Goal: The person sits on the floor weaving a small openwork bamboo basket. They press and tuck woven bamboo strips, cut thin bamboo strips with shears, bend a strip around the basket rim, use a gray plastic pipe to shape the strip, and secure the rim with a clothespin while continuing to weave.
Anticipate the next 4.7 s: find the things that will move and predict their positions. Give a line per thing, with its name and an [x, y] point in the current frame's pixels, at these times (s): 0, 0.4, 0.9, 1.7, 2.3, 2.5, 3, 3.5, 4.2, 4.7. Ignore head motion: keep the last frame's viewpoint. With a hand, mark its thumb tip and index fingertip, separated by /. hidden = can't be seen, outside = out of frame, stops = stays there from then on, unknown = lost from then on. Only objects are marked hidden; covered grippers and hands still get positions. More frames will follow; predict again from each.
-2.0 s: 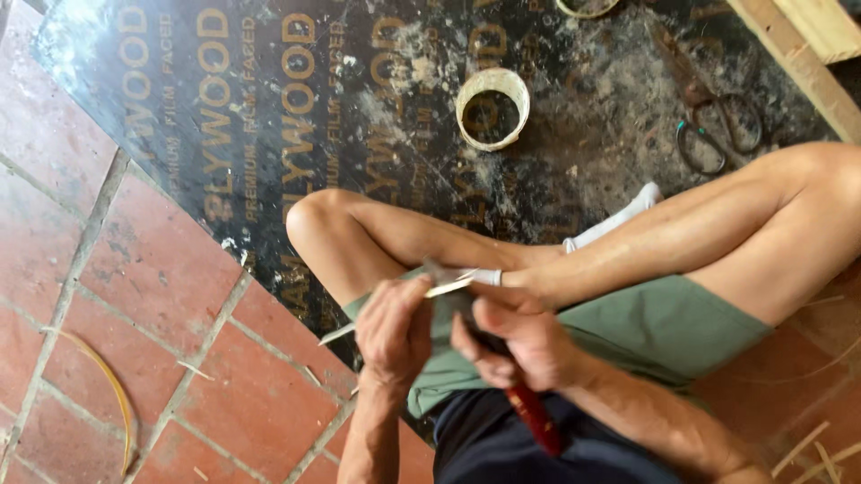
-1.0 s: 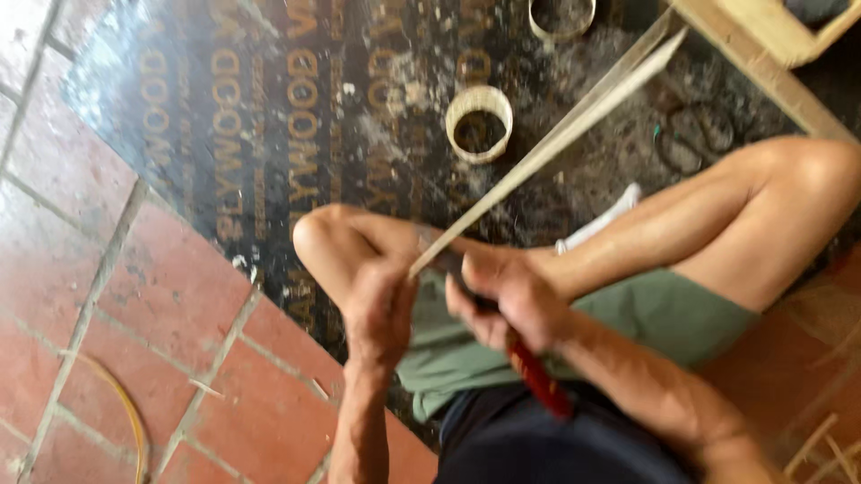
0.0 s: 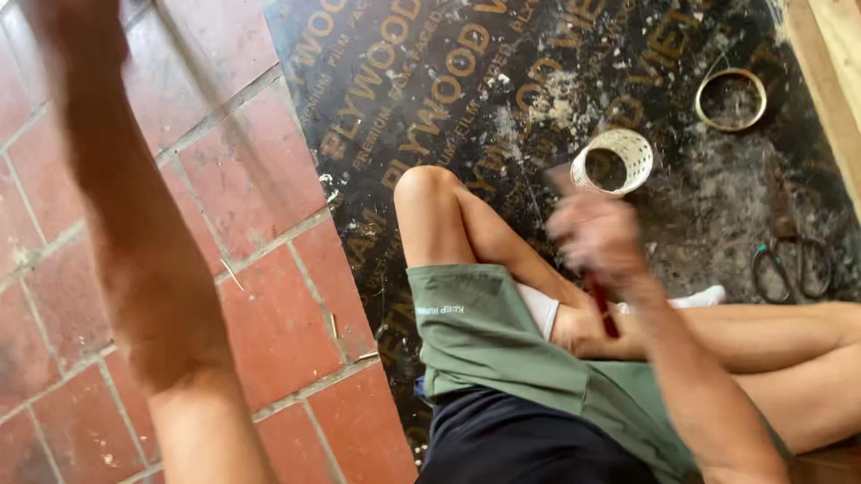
red-handled knife: [592, 276] [753, 252] [719, 271] stops
flat bamboo strip: [350, 76] [242, 83] [606, 136] outside outside outside outside outside [844, 423] [814, 436]
thin bamboo sliver: [403, 192] [288, 252] stops
gray plastic pipe: hidden hidden hidden outside outside outside outside [735, 355] [720, 281] [702, 282]
right hand: [571, 204]/[557, 190] [768, 140]/[823, 97] [818, 200]/[791, 180] outside outside outside outside outside outside/[851, 412] outside

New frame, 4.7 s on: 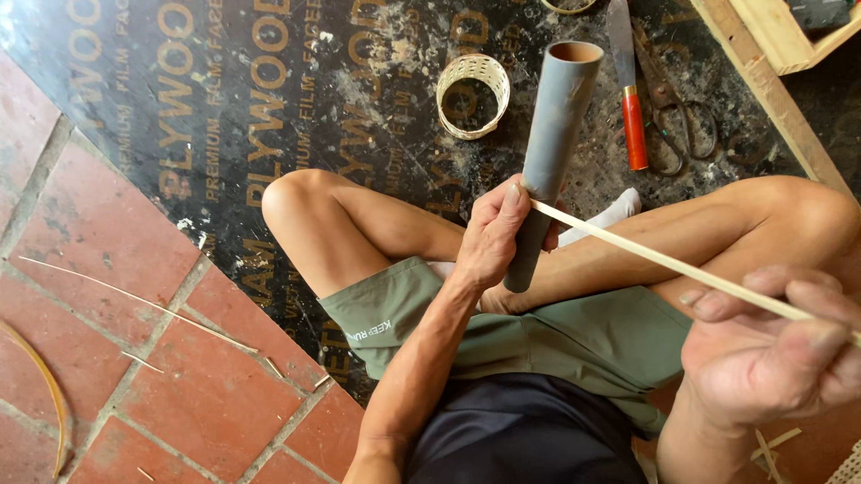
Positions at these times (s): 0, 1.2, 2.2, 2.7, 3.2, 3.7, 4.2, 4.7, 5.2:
flat bamboo strip: [693, 273] [524, 133] [592, 181] [571, 181] [530, 194] [538, 160] [544, 240] [580, 376] [494, 227]
gray plastic pipe: [548, 164] [571, 227] [597, 284] [531, 184] [528, 202] [498, 164] [558, 247] [596, 359] [491, 228]
left hand: [517, 186]/[555, 201] [570, 217]/[563, 236] [573, 275]/[554, 252] [514, 188]/[539, 180] [532, 218]/[513, 180] [514, 184]/[477, 137] [522, 246]/[548, 258] [558, 337]/[584, 412] [487, 259]/[491, 244]
right hand: [829, 336]/[783, 301] [493, 104]/[503, 126] [567, 165]/[555, 167] [688, 193]/[682, 174] [556, 157]/[555, 156] [613, 207]/[610, 200] [618, 233]/[618, 227] [650, 371]/[567, 342] [557, 238]/[496, 184]

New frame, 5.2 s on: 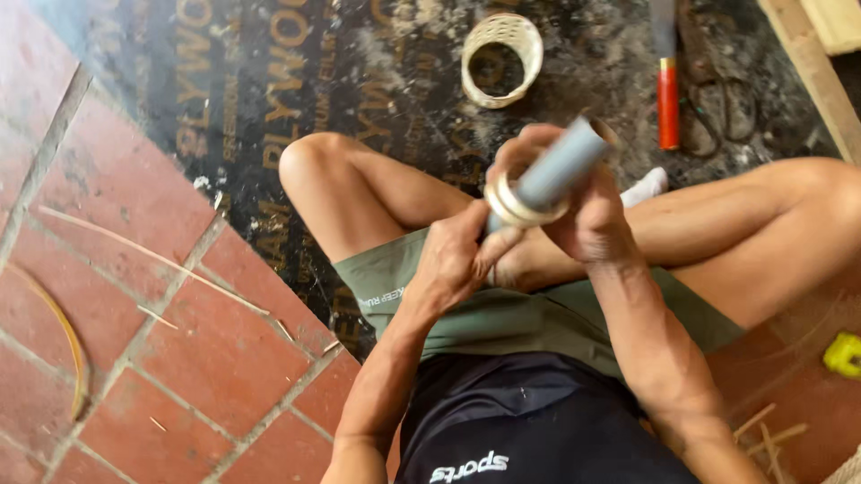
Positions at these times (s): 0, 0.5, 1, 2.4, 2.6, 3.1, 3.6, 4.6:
flat bamboo strip: [522, 204] [491, 146] [499, 140] [596, 134] [612, 132] [636, 79] [658, 140] [621, 140]
gray plastic pipe: [522, 204] [452, 221] [243, 322] [232, 345] stops
dark metal shears: [708, 78] [708, 78] [708, 78] [725, 87] [751, 104] [655, 170] [653, 179] [734, 93]
left hand: [510, 238]/[514, 223] [440, 237]/[454, 244] [246, 299]/[238, 322] [563, 135]/[571, 131] [580, 125]/[585, 119] [619, 94]/[618, 85] [640, 151]/[638, 146] [591, 191]/[614, 175]
right hand: [594, 217]/[530, 158] [544, 142]/[537, 142] [541, 115]/[528, 105] [716, 118]/[749, 91] [711, 130]/[741, 117] [633, 216]/[628, 184] [628, 217]/[630, 188] [708, 121]/[742, 91]

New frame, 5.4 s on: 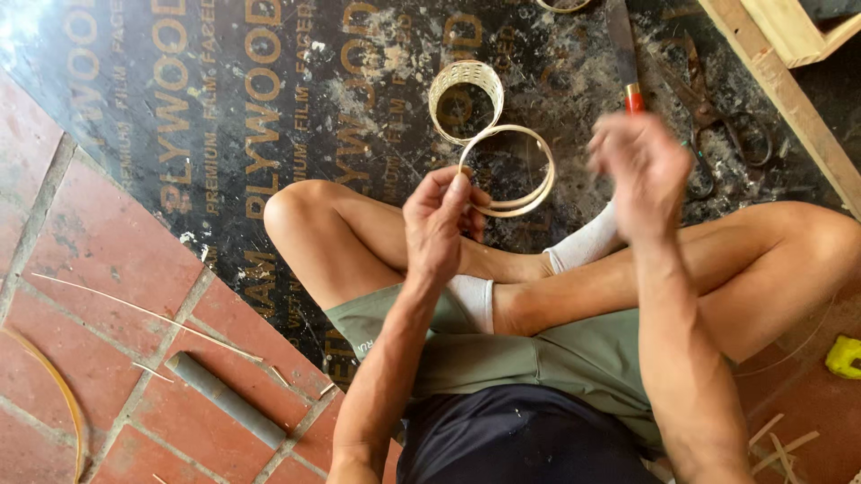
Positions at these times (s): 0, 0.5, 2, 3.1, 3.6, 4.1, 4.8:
flat bamboo strip: [507, 171] [574, 233] [471, 97] [479, 97] [500, 155] [540, 201] [486, 93]
left hand: [466, 181]/[475, 175] [524, 213]/[541, 204] [434, 120]/[434, 111] [445, 105]/[442, 92] [453, 145]/[453, 132] [487, 184]/[490, 176] [440, 100]/[442, 91]
right hand: [603, 139]/[585, 132] [616, 209]/[604, 192] [488, 79]/[495, 64] [493, 73]/[495, 51] [529, 104]/[518, 107] [608, 188]/[587, 203] [507, 85]/[507, 79]

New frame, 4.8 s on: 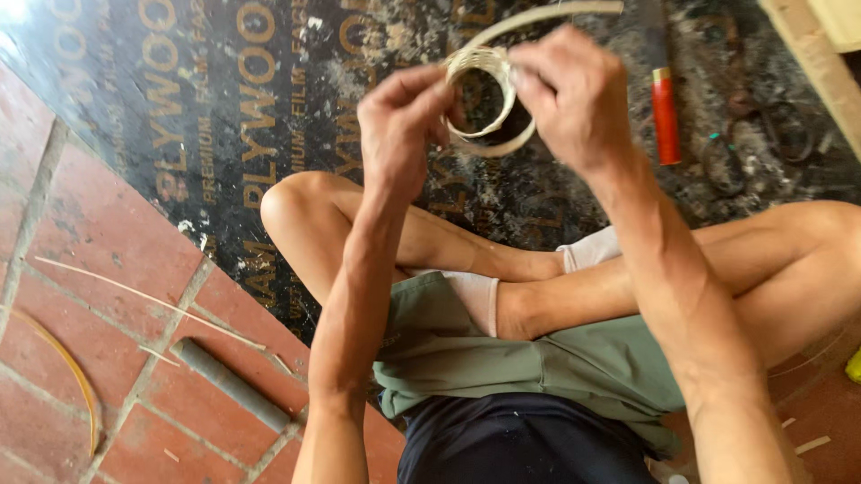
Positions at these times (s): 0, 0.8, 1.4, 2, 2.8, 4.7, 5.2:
flat bamboo strip: [498, 81] [466, 88] [485, 88] [466, 73] [475, 72] hidden [445, 81]
small openwork bamboo basket: [479, 91] [479, 91] [479, 91] [478, 96] [491, 112] [488, 105] [488, 105]
left hand: [446, 88]/[449, 77] [436, 123]/[421, 100] [425, 85]/[424, 69] [445, 105]/[435, 84] [466, 105]/[458, 88] unknown
right hand: [522, 71]/[521, 65] [504, 58]/[495, 51] [510, 36]/[505, 44] [509, 61]/[508, 63] [498, 78]/[504, 80] unknown

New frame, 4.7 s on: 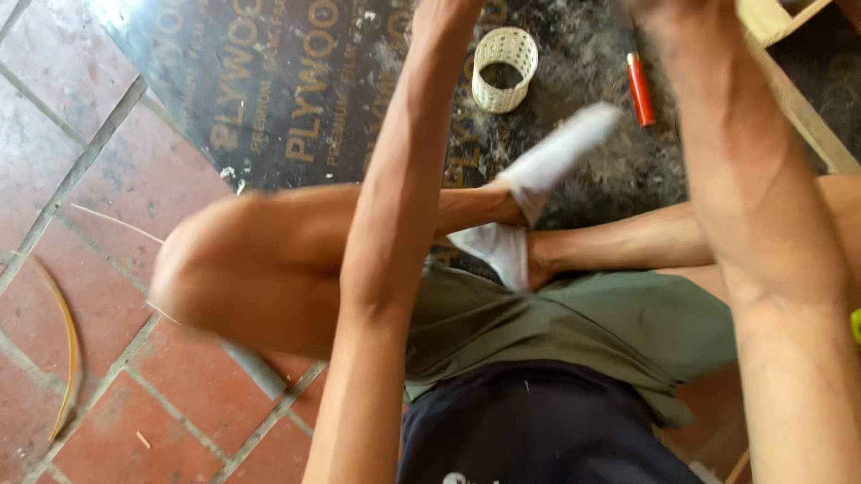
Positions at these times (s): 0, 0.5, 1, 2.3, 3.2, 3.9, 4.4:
flat bamboo strip: hidden [478, 16] [490, 26] [490, 58] [489, 56] [495, 49] [507, 49]
small openwork bamboo basket: [503, 69] [503, 69] [503, 69] [509, 85] stops

